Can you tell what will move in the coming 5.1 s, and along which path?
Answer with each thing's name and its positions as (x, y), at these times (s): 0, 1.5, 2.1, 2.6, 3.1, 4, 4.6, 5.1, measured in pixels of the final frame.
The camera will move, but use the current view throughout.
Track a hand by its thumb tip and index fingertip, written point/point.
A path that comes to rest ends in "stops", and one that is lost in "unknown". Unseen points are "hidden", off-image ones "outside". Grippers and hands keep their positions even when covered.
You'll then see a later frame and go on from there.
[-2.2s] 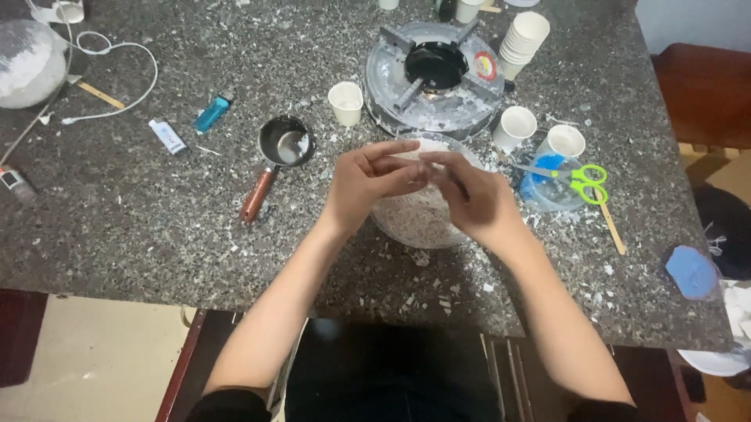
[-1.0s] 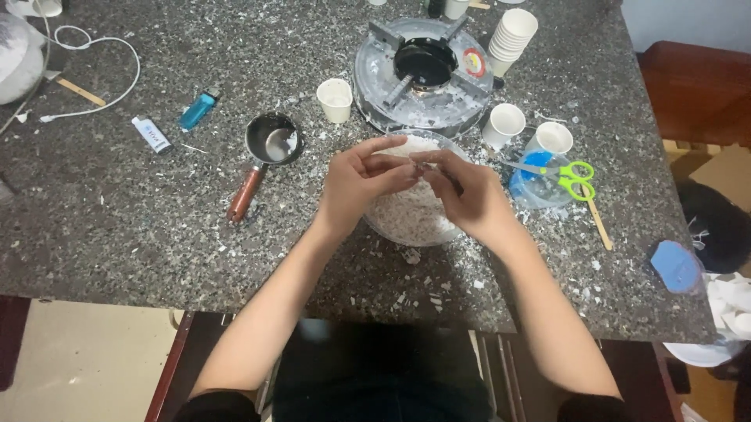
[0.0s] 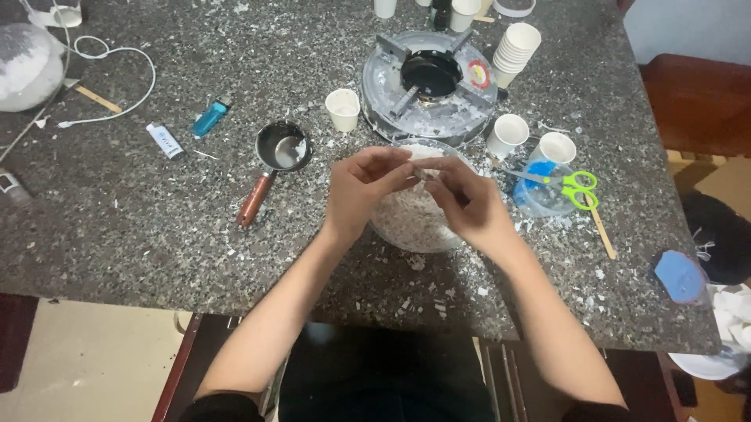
small bunch of white wick pieces: (421, 172) (429, 172) (425, 177) (425, 174) (427, 169) (470, 146) (483, 144) (443, 164)
left hand: (415, 168)/(411, 154) (426, 175)/(423, 167) (417, 176)/(422, 177) (414, 176)/(420, 177) (422, 177)/(416, 173) (412, 181)/(405, 183) (433, 150)/(435, 169) (437, 167)/(441, 160)
right hand: (431, 186)/(419, 166) (434, 177)/(424, 171) (434, 183)/(421, 167) (430, 189)/(420, 170) (441, 178)/(428, 166) (475, 157)/(465, 142) (489, 155)/(480, 140) (450, 181)/(443, 155)

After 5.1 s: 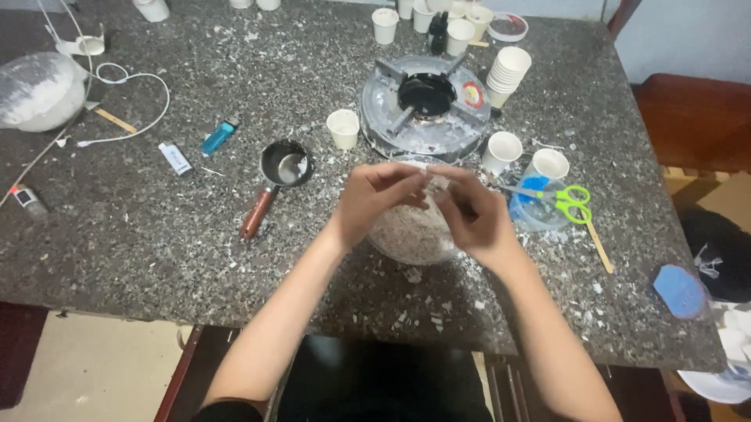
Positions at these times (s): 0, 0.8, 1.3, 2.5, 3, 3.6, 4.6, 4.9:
small bunch of white wick pieces: (432, 179) (487, 151) (485, 154) (500, 154) (496, 153) (491, 158) (431, 174) (423, 187)
left hand: (425, 182)/(430, 175) (436, 185)/(430, 173) (433, 182)/(435, 188) (431, 200)/(420, 200) (433, 248)/(440, 236) (401, 224)/(406, 208) (420, 174)/(422, 156) (411, 186)/(415, 170)
right hand: (439, 196)/(431, 171) (487, 163)/(481, 144) (486, 161)/(479, 147) (498, 159)/(490, 145) (493, 160)/(487, 147) (489, 162)/(481, 153) (442, 193)/(433, 169) (433, 201)/(421, 179)

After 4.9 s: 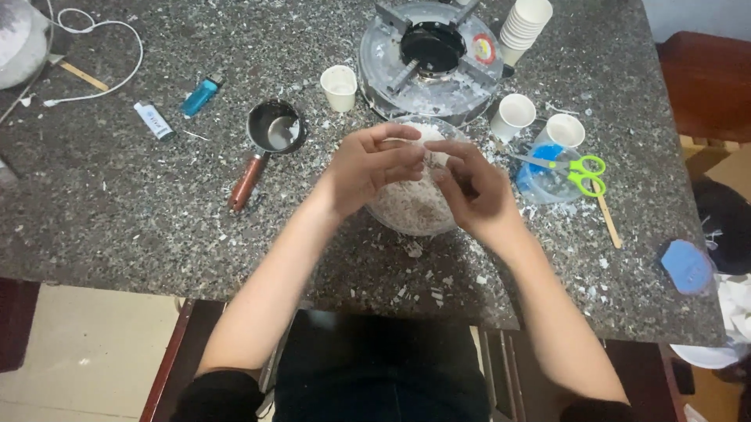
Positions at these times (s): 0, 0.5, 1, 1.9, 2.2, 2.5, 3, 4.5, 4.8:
metal spoon: hidden hidden hidden hidden hidden hidden hidden (507, 159) (471, 218)
small bunch of white wick pieces: (429, 156) (433, 157) (434, 160) (471, 134) (470, 124) (445, 143) (440, 142) hidden hidden
left hand: (416, 154)/(420, 137) (419, 155)/(419, 132) (420, 156)/(422, 132) (417, 170)/(419, 161) (429, 128)/(432, 116) (441, 136)/(438, 127) (433, 143)/(432, 142) (370, 166)/(327, 107) (370, 184)/(361, 160)
right hand: (440, 172)/(428, 147) (442, 168)/(429, 149) (443, 167)/(431, 147) (474, 146)/(466, 115) (480, 142)/(468, 110) (461, 155)/(442, 131) (446, 163)/(439, 132) (481, 162)/(480, 161) (492, 222)/(486, 232)

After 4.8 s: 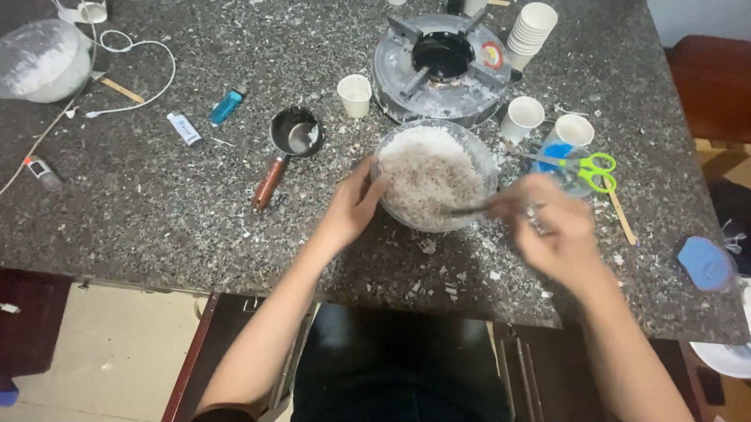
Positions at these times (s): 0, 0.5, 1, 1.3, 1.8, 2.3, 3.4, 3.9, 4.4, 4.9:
metal spoon: (483, 209) (448, 226) (449, 192) (482, 179) (531, 153) (495, 160) (477, 169) (476, 170) (479, 164) (473, 167)
small bunch of white wick pieces: hidden hidden hidden hidden hidden (465, 132) (446, 149) stops
left hand: (386, 182)/(376, 161) (387, 192)/(381, 161) (385, 194)/(380, 160) (369, 182)/(360, 146) (427, 157)/(424, 150) (438, 143)/(439, 132) (435, 151)/(441, 149) stops
right hand: (504, 212)/(499, 223) (439, 230)/(434, 229) (463, 199)/(447, 200) (490, 177)/(485, 182) (579, 128)/(550, 131) (469, 144)/(461, 131) (450, 159)/(447, 141) (449, 164)/(441, 141) (454, 152)/(442, 138) (450, 162)/(443, 141)

